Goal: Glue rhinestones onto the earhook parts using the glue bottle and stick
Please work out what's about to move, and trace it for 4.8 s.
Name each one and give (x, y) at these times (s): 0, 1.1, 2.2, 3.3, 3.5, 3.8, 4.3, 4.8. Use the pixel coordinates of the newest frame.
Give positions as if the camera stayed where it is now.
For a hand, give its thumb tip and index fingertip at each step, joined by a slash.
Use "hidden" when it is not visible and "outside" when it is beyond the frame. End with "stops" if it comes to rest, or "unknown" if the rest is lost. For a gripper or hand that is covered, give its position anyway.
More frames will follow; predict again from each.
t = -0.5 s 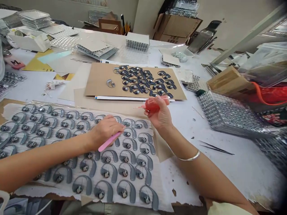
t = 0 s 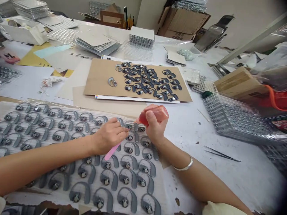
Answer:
red glue bottle: (152, 115) (145, 121) (144, 121) (146, 122) (146, 122) (146, 122) (158, 115) (156, 126)
left hand: (127, 134)/(127, 135) (127, 134)/(123, 139) (127, 134)/(122, 139) (127, 134)/(122, 139) (127, 134)/(122, 139) (127, 134)/(123, 138) stops
right hand: (148, 111)/(146, 112) (134, 118)/(137, 122) (135, 119)/(138, 122) (136, 119)/(139, 120) (136, 120)/(139, 121) (135, 120)/(139, 122) (153, 112)/(150, 112) (147, 127)/(150, 119)

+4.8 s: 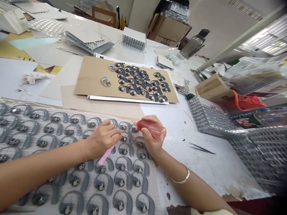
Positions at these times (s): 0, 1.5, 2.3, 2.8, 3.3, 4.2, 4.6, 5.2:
red glue bottle: (150, 127) (145, 132) stops
pink tweezer-like stick: (109, 150) (111, 146) (113, 135) (113, 132) (112, 131) (111, 128) stops
left hand: (121, 135)/(119, 139) (121, 134)/(120, 137) (119, 133)/(121, 134) (119, 132)/(121, 133) stops
right hand: (142, 128)/(145, 120) (134, 128)/(137, 124) (135, 128)/(137, 126) (136, 129)/(138, 127) stops

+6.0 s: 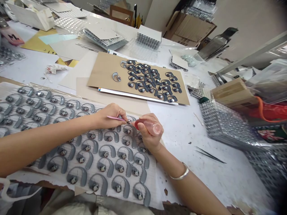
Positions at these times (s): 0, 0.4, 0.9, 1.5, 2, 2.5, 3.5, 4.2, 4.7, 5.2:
red glue bottle: (148, 127) (171, 118) (176, 115) (168, 123) (163, 124) (162, 125) (163, 124) (163, 124) stops
pink tweezer-like stick: (117, 119) (115, 119) (127, 138) (131, 148) stops
left hand: (124, 122)/(125, 123) (124, 123)/(125, 123) (140, 131)/(139, 132) (142, 132)/(136, 136) stops
right hand: (138, 123)/(139, 120) (174, 111)/(167, 116) (175, 107)/(170, 110) (159, 118)/(159, 118) (153, 119)/(153, 121) (151, 120)/(153, 124) (152, 120)/(153, 122) (153, 120)/(155, 123) (157, 120)/(158, 121) (156, 120)/(156, 122)

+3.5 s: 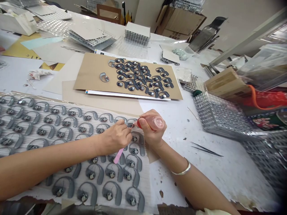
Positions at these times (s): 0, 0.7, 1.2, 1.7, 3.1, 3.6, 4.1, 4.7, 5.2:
red glue bottle: (151, 122) (151, 123) (156, 122) (154, 123) (154, 126) stops
pink tweezer-like stick: (122, 150) (121, 150) (121, 150) (121, 150) (119, 133) (118, 129) stops
left hand: (132, 133)/(126, 138) (130, 133)/(127, 138) (131, 134)/(127, 138) (131, 134)/(126, 138) (130, 129)/(130, 130) stops
right hand: (139, 119)/(141, 122) (141, 119)/(143, 122) (146, 118)/(146, 119) (144, 118)/(145, 121) (142, 121)/(145, 124) (142, 122)/(145, 125) stops

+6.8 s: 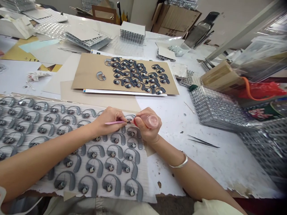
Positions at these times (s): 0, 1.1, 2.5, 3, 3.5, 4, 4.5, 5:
red glue bottle: (148, 121) (157, 134) (149, 133) (150, 134) (150, 134) (150, 134) (159, 135) (154, 134)
pink tweezer-like stick: (115, 122) (118, 156) stops
left hand: (127, 123)/(126, 126) (129, 141)/(126, 144) stops
right hand: (136, 118)/(138, 120) (145, 129)/(146, 129) (137, 129)/(139, 131) (139, 129)/(140, 129) (138, 129)/(140, 132) (139, 129)/(140, 133) (144, 129)/(146, 128) (142, 129)/(144, 132)

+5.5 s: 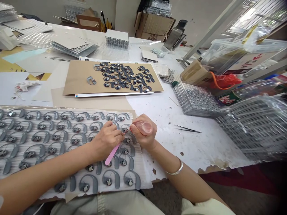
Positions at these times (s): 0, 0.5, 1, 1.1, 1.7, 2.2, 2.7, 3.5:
pink tweezer-like stick: (114, 151) (114, 149) (113, 147) (113, 147) (112, 142) (110, 139) (110, 138) (109, 136)

